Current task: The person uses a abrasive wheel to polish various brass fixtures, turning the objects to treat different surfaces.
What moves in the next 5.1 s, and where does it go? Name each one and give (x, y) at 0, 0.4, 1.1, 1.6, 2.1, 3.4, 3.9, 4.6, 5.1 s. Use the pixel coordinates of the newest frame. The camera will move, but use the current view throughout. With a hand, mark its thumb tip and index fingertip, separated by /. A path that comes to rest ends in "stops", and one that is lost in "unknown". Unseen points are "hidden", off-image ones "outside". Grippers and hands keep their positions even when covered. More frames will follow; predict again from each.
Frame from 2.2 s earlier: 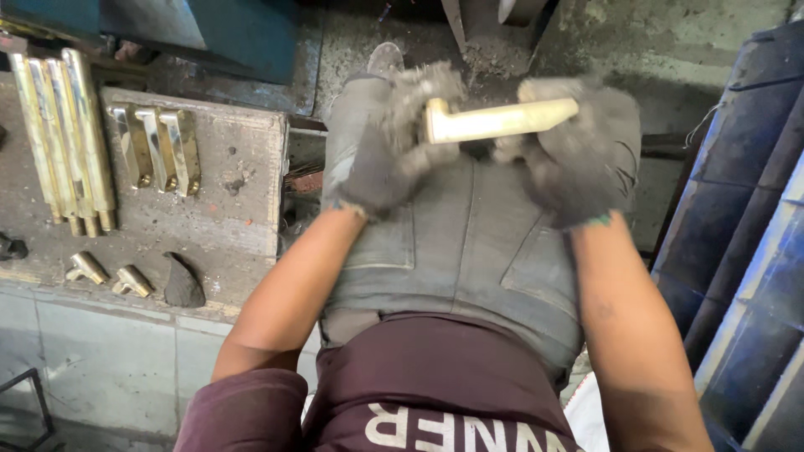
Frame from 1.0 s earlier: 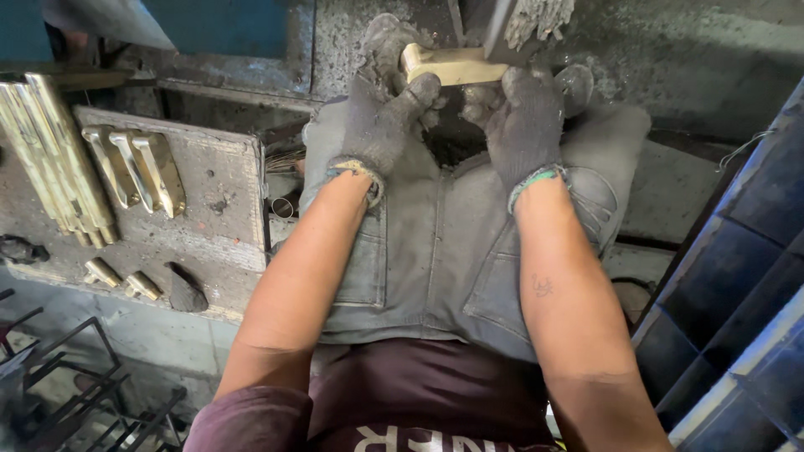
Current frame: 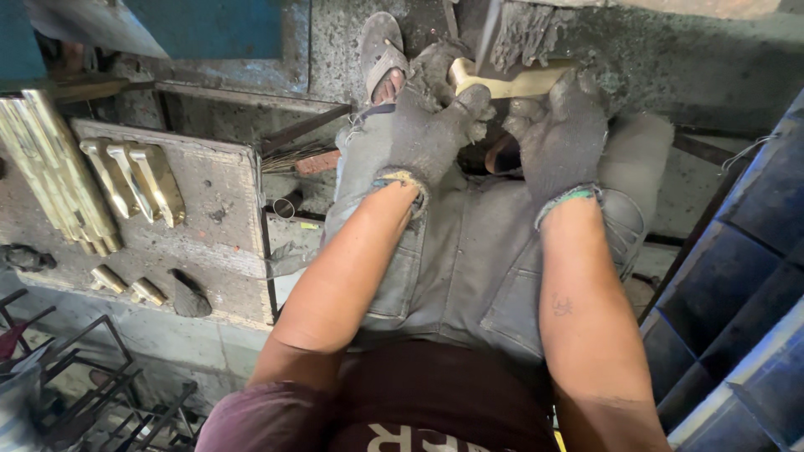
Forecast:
brass lever door handle: (513, 83) (519, 77) (508, 100) (495, 221) (454, 241) (446, 68) (422, 135) (433, 118) (452, 57)
left hand: (481, 90)/(469, 67) (486, 83)/(470, 52) (482, 110)/(482, 88) (429, 266)/(425, 193) (403, 275)/(392, 210) (412, 69)/(403, 39) (389, 160)/(367, 108) (415, 151)/(403, 97) (440, 88)/(418, 38)
right hand: (570, 76)/(556, 67) (579, 71)/(567, 62) (581, 95)/(558, 84) (529, 212)/(528, 187) (499, 223)/(501, 202) (506, 66)/(492, 63) (480, 124)/(465, 98) (732, 166)/outside (458, 167)/(449, 127)

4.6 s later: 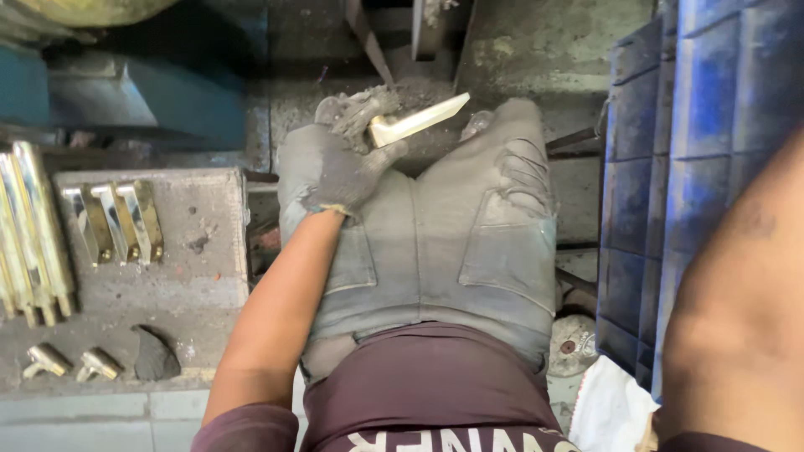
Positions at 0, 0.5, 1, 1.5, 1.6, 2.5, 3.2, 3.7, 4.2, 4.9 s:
brass lever door handle: (417, 121) (422, 93) (397, 104) (403, 103) (401, 96) (439, 112) (433, 187) (455, 201) (463, 121) (467, 110)
reddish polishing compound bar: hidden (449, 149) (431, 125) (501, 111) (558, 56) outside hidden hidden hidden hidden
left hand: (405, 150)/(393, 105) (415, 117)/(394, 83) (409, 105)/(393, 83) (397, 127)/(381, 92) (394, 124)/(380, 94) (428, 150)/(407, 107) (400, 175)/(411, 151) (412, 192)/(426, 187) (424, 104)/(444, 113) (433, 99)/(442, 100)
right hand: (628, 95)/(666, 40) (444, 144)/(430, 127) (431, 115)/(412, 111) (498, 106)/(483, 85) (527, 75)/(554, 56) (472, 131)/(450, 127) (441, 221)/(438, 186) (468, 239)/(477, 192) (474, 150)/(476, 138) (467, 119)/(472, 119)

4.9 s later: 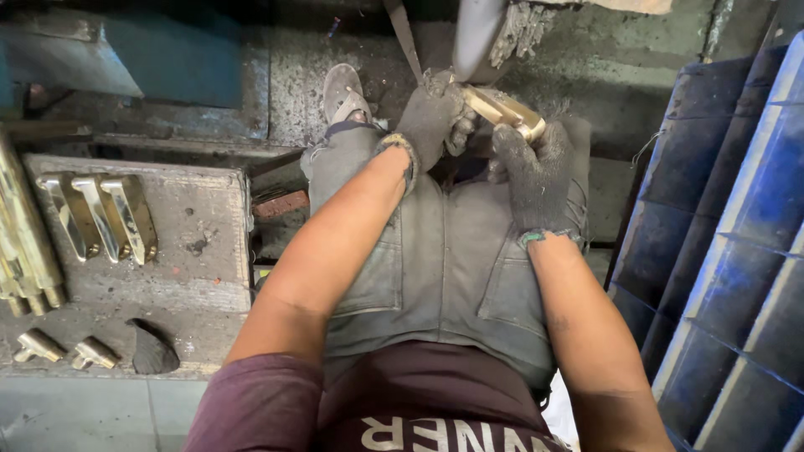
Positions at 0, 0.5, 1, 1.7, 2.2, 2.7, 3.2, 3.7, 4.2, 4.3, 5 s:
brass lever door handle: (500, 110) (489, 104) (481, 93) (465, 75) (486, 215) (498, 211) (446, 96) (447, 89) (458, 85) (458, 86) (486, 88)
left hand: (460, 89)/(470, 91) (453, 84)/(461, 85) (446, 73)/(457, 83) (427, 62)/(435, 68) (445, 238)/(455, 196) (445, 225)/(448, 181) (407, 121)/(386, 86) (420, 99)/(405, 75) (432, 88)/(421, 74) (433, 89)/(427, 76) (451, 94)/(434, 82)
right hand: (503, 128)/(506, 125) (495, 119)/(503, 122) (489, 104)/(493, 92) (485, 89)/(496, 100) (516, 258)/(513, 191) (596, 241)/(540, 174) (518, 89)/(471, 83) (516, 81)/(480, 81) (531, 83)/(494, 85) (534, 81)/(495, 84) (559, 94)/(524, 89)

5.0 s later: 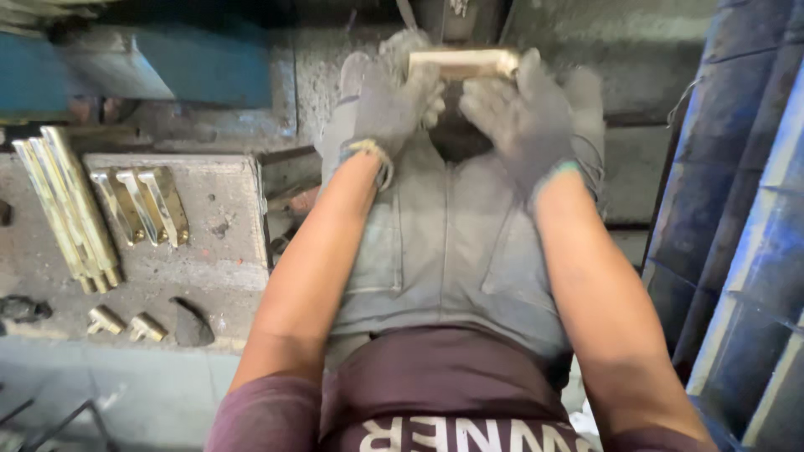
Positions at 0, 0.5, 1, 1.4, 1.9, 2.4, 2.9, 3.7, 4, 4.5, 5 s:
brass lever door handle: (462, 63) (425, 180) (436, 183) (439, 200) (452, 211) (498, 91) (501, 76) (491, 71) (482, 68) (474, 63) (465, 55)
left hand: (427, 71)/(414, 64) (380, 201)/(383, 158) (383, 206)/(383, 165) (384, 169)/(390, 186) (398, 191)/(412, 174) (454, 72)/(466, 80) (457, 61)/(458, 79) (446, 58)/(446, 71) (441, 57)/(443, 68) (431, 50)/(433, 62) (425, 44)/(434, 62)
right hand: (534, 59)/(503, 60) (489, 198)/(485, 153) (480, 217)/(479, 167) (459, 234)/(468, 194) (475, 243)/(501, 188) (520, 115)/(534, 87) (511, 88)/(527, 70) (503, 80)/(516, 73) (497, 74)/(507, 67) (490, 72)/(496, 69) (486, 61)/(501, 69)

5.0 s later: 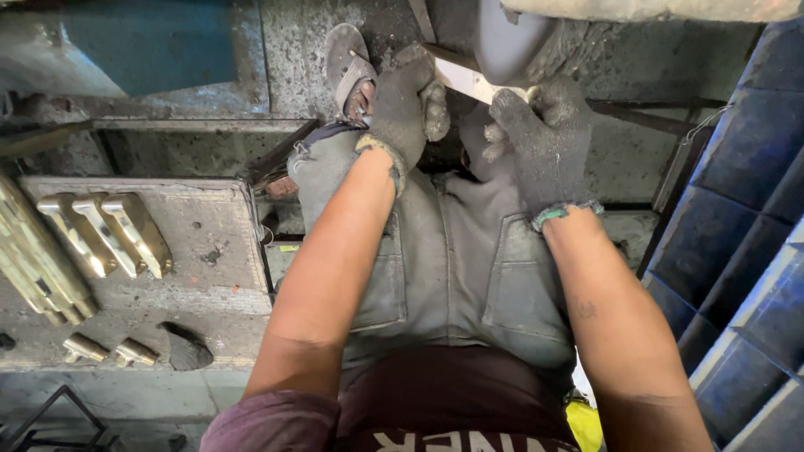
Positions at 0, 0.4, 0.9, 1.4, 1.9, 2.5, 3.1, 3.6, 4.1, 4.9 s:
brass lever door handle: (475, 82) (469, 95) (464, 278) (423, 134) (432, 114) (438, 107) (449, 96) (466, 263) (458, 253) (471, 237)
left hand: (427, 62)/(438, 83) (412, 69)/(421, 79) (407, 290)/(410, 235) (379, 151)/(387, 143) (387, 132)/(389, 111) (396, 119)/(393, 100) (408, 101)/(405, 94) (411, 297)/(417, 235) (403, 279)/(411, 224) (407, 224)/(430, 198)
right hand: (502, 97)/(518, 104) (497, 116)/(502, 100) (515, 300)/(515, 221) (465, 133)/(450, 97) (470, 99)/(454, 93) (479, 95)/(466, 93) (495, 97)/(473, 94) (507, 269)/(526, 200) (504, 265)/(512, 201) (491, 275)/(514, 230)

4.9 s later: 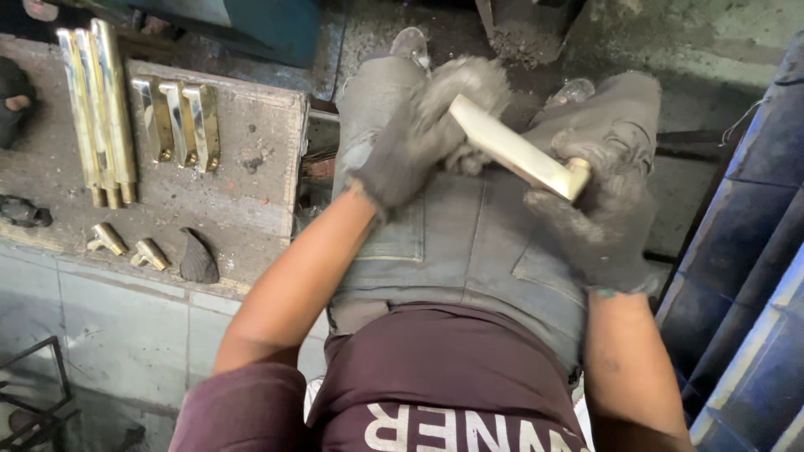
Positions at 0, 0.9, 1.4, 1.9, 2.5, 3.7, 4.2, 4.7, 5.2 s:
brass lever door handle: (518, 149) (536, 57) (510, 55) (560, 193) (557, 186) (545, 165) (547, 162) (558, 164) (551, 165)
left hand: (461, 121)/(484, 113) (512, 47)/(512, 63) (497, 51)/(493, 61) (574, 123)/(600, 100) (559, 117)/(588, 101) (541, 98)/(559, 89) (542, 100)/(563, 84) (572, 99)/(599, 80) (567, 99)/(591, 93)
right hand: (531, 190)/(561, 150) (525, 62)/(555, 71) (521, 52)/(545, 69) (497, 247)/(547, 231) (496, 245)/(532, 235) (499, 230)/(545, 206) (502, 223)/(553, 195) (501, 221)/(546, 199) (491, 222)/(540, 205)

